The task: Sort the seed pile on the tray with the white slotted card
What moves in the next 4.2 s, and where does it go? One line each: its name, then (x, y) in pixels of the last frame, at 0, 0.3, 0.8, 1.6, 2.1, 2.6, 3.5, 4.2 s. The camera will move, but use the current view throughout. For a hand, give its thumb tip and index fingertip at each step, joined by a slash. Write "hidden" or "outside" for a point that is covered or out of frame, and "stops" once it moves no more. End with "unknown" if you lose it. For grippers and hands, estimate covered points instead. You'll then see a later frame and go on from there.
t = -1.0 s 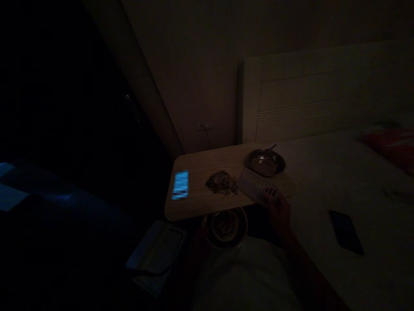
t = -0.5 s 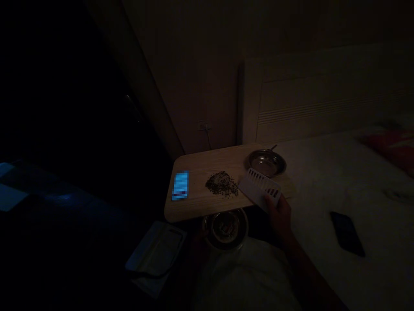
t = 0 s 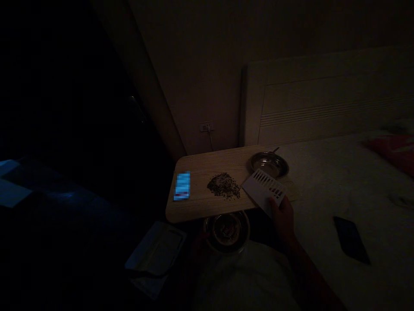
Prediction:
white slotted card: (263, 191) (258, 190) (244, 184) (244, 187) (243, 192) (244, 187) (235, 187) (237, 189)
right hand: (270, 198)/(271, 194) (263, 198)/(264, 195) (250, 192)/(249, 191) (251, 196)/(250, 194) (252, 199)/(251, 196) (252, 194)/(251, 191) (246, 192)/(242, 189) (247, 194)/(244, 190)

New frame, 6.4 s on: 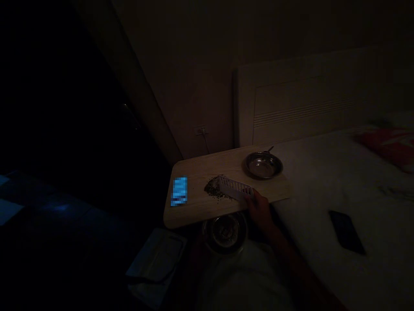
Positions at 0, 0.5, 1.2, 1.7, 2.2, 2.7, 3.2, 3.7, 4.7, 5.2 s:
white slotted card: (237, 191) (239, 194) (228, 208) (240, 197) (234, 198) (233, 206) (239, 199) (239, 203) (239, 192) (241, 195)
right hand: (246, 197)/(243, 193) (248, 198)/(245, 195) (240, 208)/(237, 207) (251, 201)/(248, 197) (244, 202)/(242, 198) (246, 206)/(243, 204) (250, 202)/(247, 199) (251, 204)/(249, 201) (248, 196)/(246, 194) (250, 199)/(248, 195)

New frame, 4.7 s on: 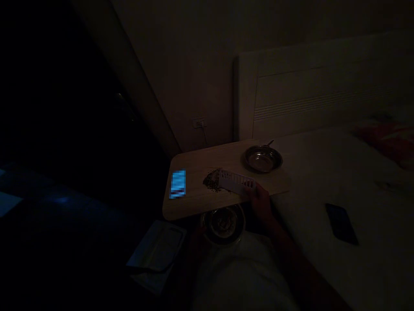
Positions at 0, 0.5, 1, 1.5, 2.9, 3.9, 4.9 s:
white slotted card: (237, 183) (238, 186) (242, 188) (236, 191) (247, 192) (174, 197) (257, 188)
right hand: (246, 187)/(244, 185) (248, 190)/(246, 186) (252, 193)/(250, 189) (246, 195)/(244, 192) (257, 193)/(257, 192) (181, 181)/(185, 187) (271, 189)/(268, 191)

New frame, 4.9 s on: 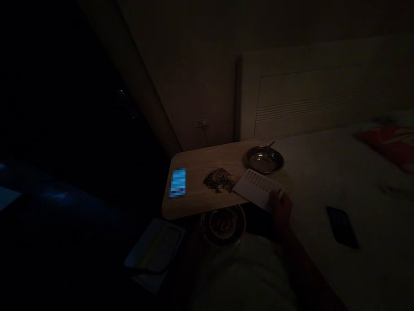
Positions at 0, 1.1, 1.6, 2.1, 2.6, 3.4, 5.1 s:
white slotted card: (257, 189) (255, 191) (255, 185) (240, 186) (236, 185) (237, 189) (238, 189)
pile of dark seeds: (219, 181) (219, 181) (219, 181) (210, 181) (212, 180) stops
left hand: (205, 227)/(206, 219) (206, 227)/(208, 215) (206, 226)/(207, 213) (206, 227)/(207, 216) (205, 226)/(207, 214) (205, 226)/(206, 215) (207, 224)/(212, 213)
right hand: (272, 190)/(269, 192) (268, 190)/(268, 198) (268, 188)/(264, 190) (251, 187)/(250, 187) (244, 186)/(243, 187) (246, 189)/(245, 190) (247, 190)/(246, 191)

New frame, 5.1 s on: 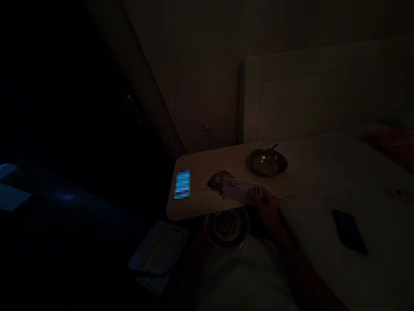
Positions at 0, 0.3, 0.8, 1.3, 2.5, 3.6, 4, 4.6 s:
white slotted card: (243, 191) (243, 191) (244, 192) (242, 194) (250, 188) (240, 193) (243, 194) (244, 194)
right hand: (251, 192)/(250, 193) (252, 192)/(250, 193) (252, 192)/(251, 192) (251, 193)/(250, 195) (259, 188)/(258, 189) (250, 193)/(248, 193) (252, 193)/(251, 192) (255, 193)/(254, 193)

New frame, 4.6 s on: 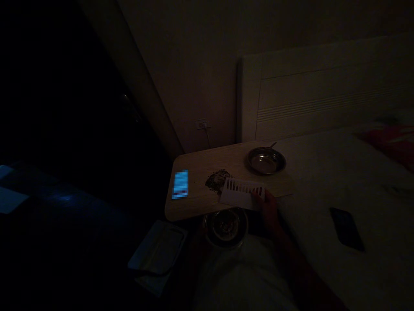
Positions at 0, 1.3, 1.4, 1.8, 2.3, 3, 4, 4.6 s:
white slotted card: (243, 194) (252, 183) (253, 181) (243, 185) (243, 184) (242, 184) (239, 190) (237, 192)
right hand: (253, 192)/(252, 192) (262, 189)/(261, 186) (263, 189)/(261, 185) (252, 193)/(250, 188) (253, 192)/(249, 186) (253, 192)/(250, 187) (250, 194)/(247, 191) (249, 196)/(244, 193)

